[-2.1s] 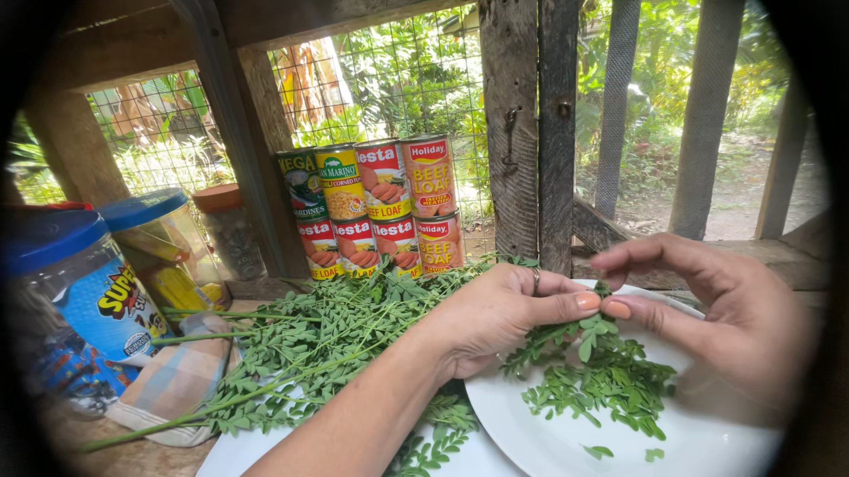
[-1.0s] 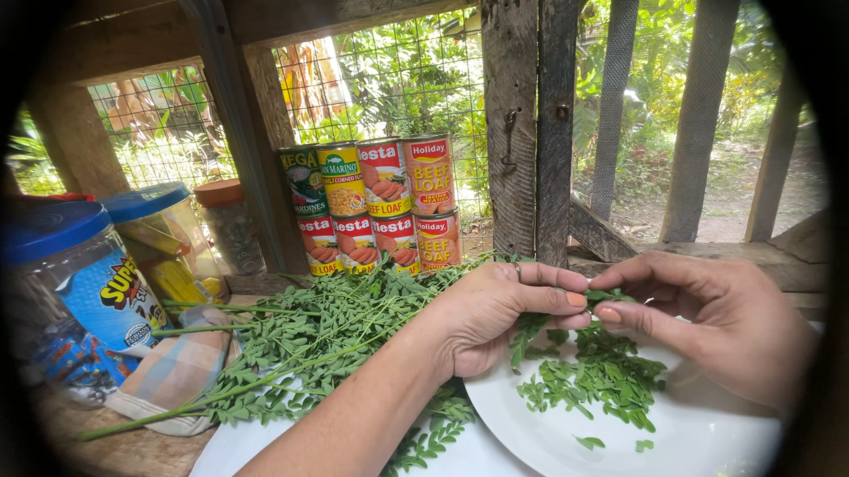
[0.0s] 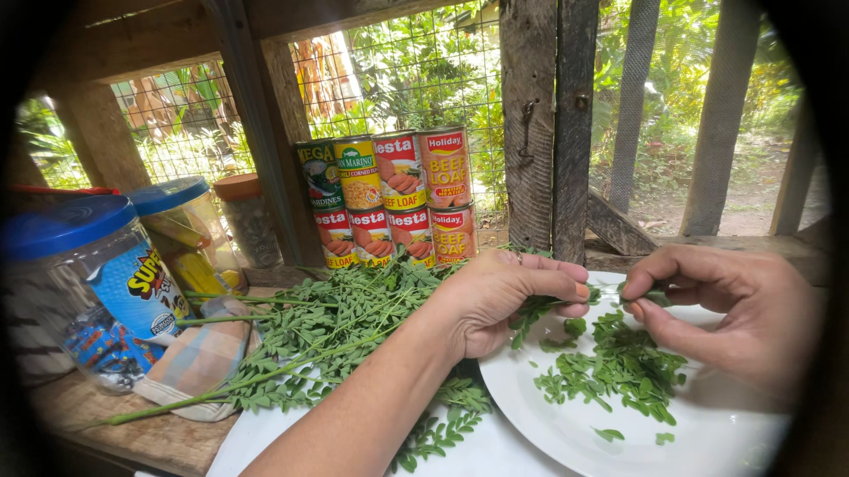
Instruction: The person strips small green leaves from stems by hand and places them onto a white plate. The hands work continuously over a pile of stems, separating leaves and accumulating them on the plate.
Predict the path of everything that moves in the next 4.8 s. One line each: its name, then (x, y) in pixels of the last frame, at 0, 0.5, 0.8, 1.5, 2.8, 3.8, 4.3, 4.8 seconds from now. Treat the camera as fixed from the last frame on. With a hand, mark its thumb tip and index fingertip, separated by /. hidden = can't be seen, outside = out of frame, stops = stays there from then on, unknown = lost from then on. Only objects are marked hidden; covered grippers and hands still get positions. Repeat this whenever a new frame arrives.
small leafy green sprig: (557, 303) (554, 318) (563, 322) (542, 308) (531, 299) (569, 279) (575, 288) (575, 292)
left hand: (574, 289)/(580, 278) (579, 299)/(584, 292) (586, 300)/(586, 289) (562, 293)/(566, 284) (551, 287)/(553, 278) (589, 291)/(587, 272) (588, 294)/(580, 289) (590, 307)/(590, 306)
right hand: (646, 317)/(629, 294) (636, 340)/(621, 286) (628, 331)/(616, 313) (645, 315)/(625, 291) (626, 309)/(608, 280) (612, 288)/(604, 307) (608, 319)/(602, 285) (630, 323)/(610, 307)

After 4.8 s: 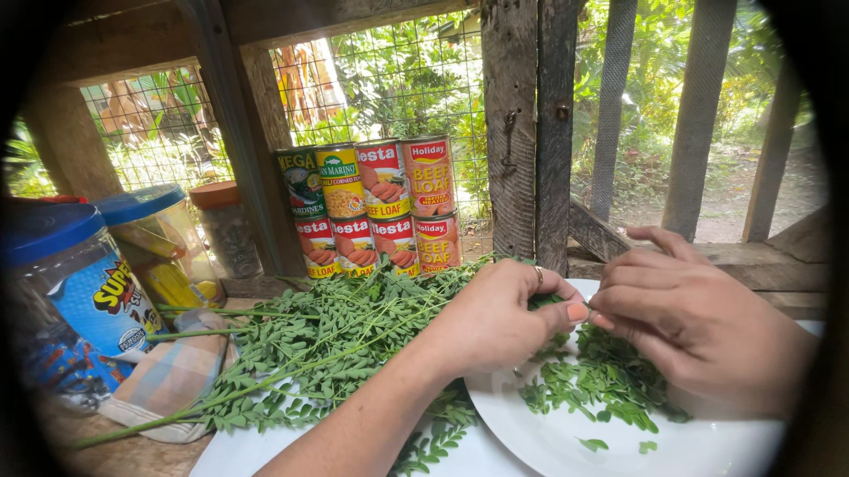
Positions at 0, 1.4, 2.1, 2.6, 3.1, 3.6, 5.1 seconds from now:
small leafy green sprig: (560, 303) (575, 336) (572, 320) (580, 314) (582, 321) (568, 300) (559, 315)
left hand: (576, 319)/(575, 317) (599, 325)/(604, 325) (575, 296)/(586, 297) (577, 300)/(588, 295) (578, 305)/(586, 301) (557, 291)/(565, 287) (570, 308)/(570, 296)
right hand: (615, 334)/(595, 317) (602, 361)/(571, 299) (623, 323)/(600, 293) (618, 326)/(593, 291) (619, 332)/(592, 307) (632, 312)/(620, 290) (621, 324)/(604, 290)

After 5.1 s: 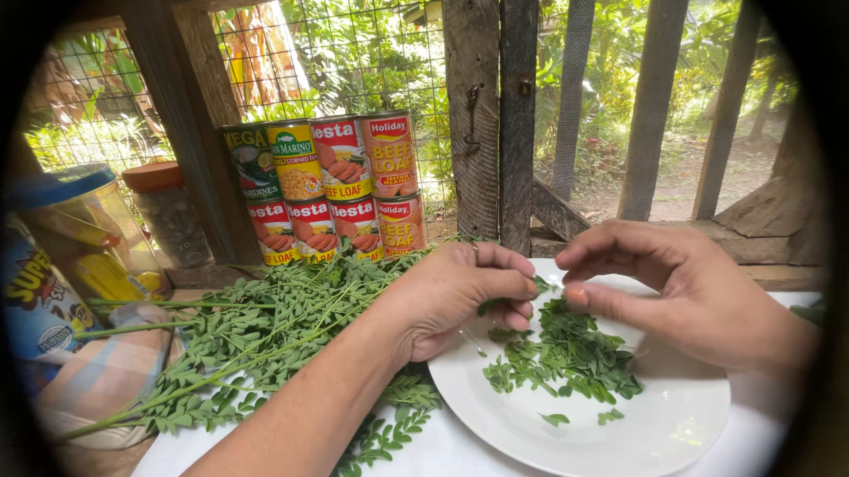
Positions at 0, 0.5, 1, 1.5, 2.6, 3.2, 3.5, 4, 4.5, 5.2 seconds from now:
small leafy green sprig: (520, 295) (530, 306) (555, 291) (547, 297) (537, 289) (514, 277) (510, 278) (508, 265) (489, 262) (545, 288)
left hand: (530, 288)/(530, 276) (544, 282)/(550, 274) (543, 285)/(546, 275) (544, 294)/(531, 275) (535, 289)/(521, 271) (504, 282)/(493, 263) (502, 283)/(491, 263) (501, 267)/(492, 251) (482, 252)/(480, 242) (578, 297)/(568, 273)
right hand: (581, 301)/(563, 268) (587, 301)/(566, 281) (576, 315)/(549, 281) (581, 316)/(560, 300) (580, 304)/(559, 288) (605, 269)/(587, 255) (609, 255)/(587, 236) (562, 299)/(561, 288) (573, 285)/(563, 277) (568, 305)/(566, 283)

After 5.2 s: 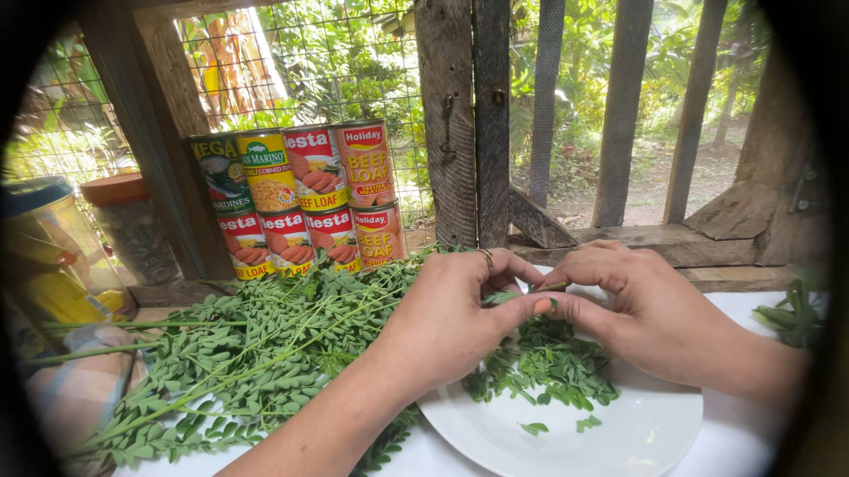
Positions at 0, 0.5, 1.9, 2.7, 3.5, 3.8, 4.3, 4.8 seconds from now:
small leafy green sprig: (520, 297) (524, 304) (507, 306) (507, 313) (555, 326) (560, 320) (563, 311) (551, 324)
left hand: (550, 305)/(542, 282) (546, 317)/(521, 307) (524, 273)/(515, 287) (532, 278)/(525, 289) (560, 308)/(550, 319) (557, 300)/(562, 311) (576, 291)/(586, 297) (562, 304)/(562, 322)
right hand: (543, 313)/(541, 291) (551, 320)/(542, 298) (587, 295)/(589, 287) (632, 277)/(641, 279) (573, 323)/(547, 294) (580, 317)/(566, 297) (593, 304)/(567, 287) (599, 295)/(584, 286)

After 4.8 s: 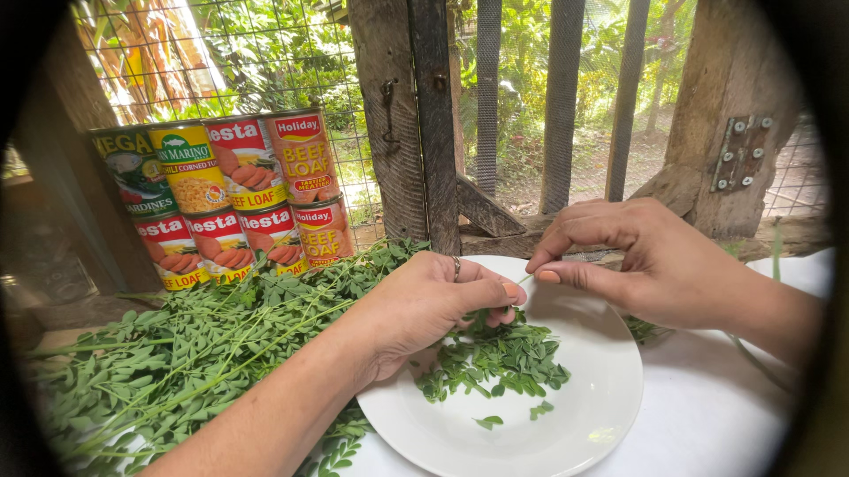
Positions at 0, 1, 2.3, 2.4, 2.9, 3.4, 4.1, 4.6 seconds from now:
small leafy green sprig: (504, 315) (489, 320) (491, 324) (492, 323) (508, 313) (511, 317) (478, 307) (476, 315)
left hand: (514, 294)/(515, 312) (506, 296)/(503, 313) (502, 295)/(526, 300) (501, 296)/(521, 298) (505, 308)/(504, 318) (501, 317)/(493, 325) (469, 301)/(465, 312) (475, 307)/(468, 317)
right hand: (550, 282)/(535, 274) (636, 306)/(634, 306) (529, 318)/(517, 288) (532, 317)/(519, 290) (529, 334)/(509, 297) (527, 339)/(508, 308) (532, 318)/(521, 297) (529, 322)/(512, 288)

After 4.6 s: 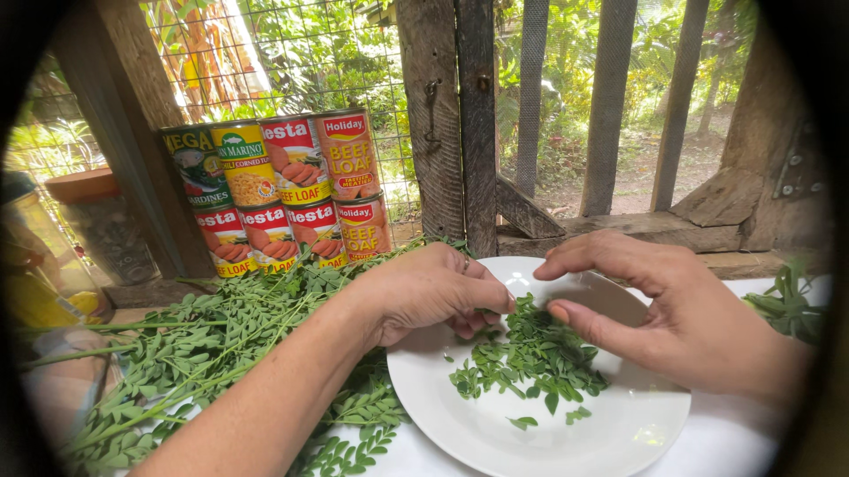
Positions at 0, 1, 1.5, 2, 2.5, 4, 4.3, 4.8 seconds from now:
small leafy green sprig: (511, 311) (518, 306) (533, 318) (532, 329) (505, 328) (534, 328) (522, 332) (506, 328)
left hand: (510, 304)/(503, 314) (522, 297)/(517, 311) (524, 316)/(526, 282) (530, 325)/(533, 291) (503, 322)/(510, 291) (528, 329)/(529, 293) (517, 336)/(524, 297) (509, 316)/(518, 296)
right hand: (566, 320)/(550, 286) (637, 251)/(641, 248) (555, 356)/(533, 302) (568, 339)/(551, 320) (562, 338)/(544, 308) (566, 341)/(549, 328) (565, 345)/(554, 327) (576, 324)/(561, 311)

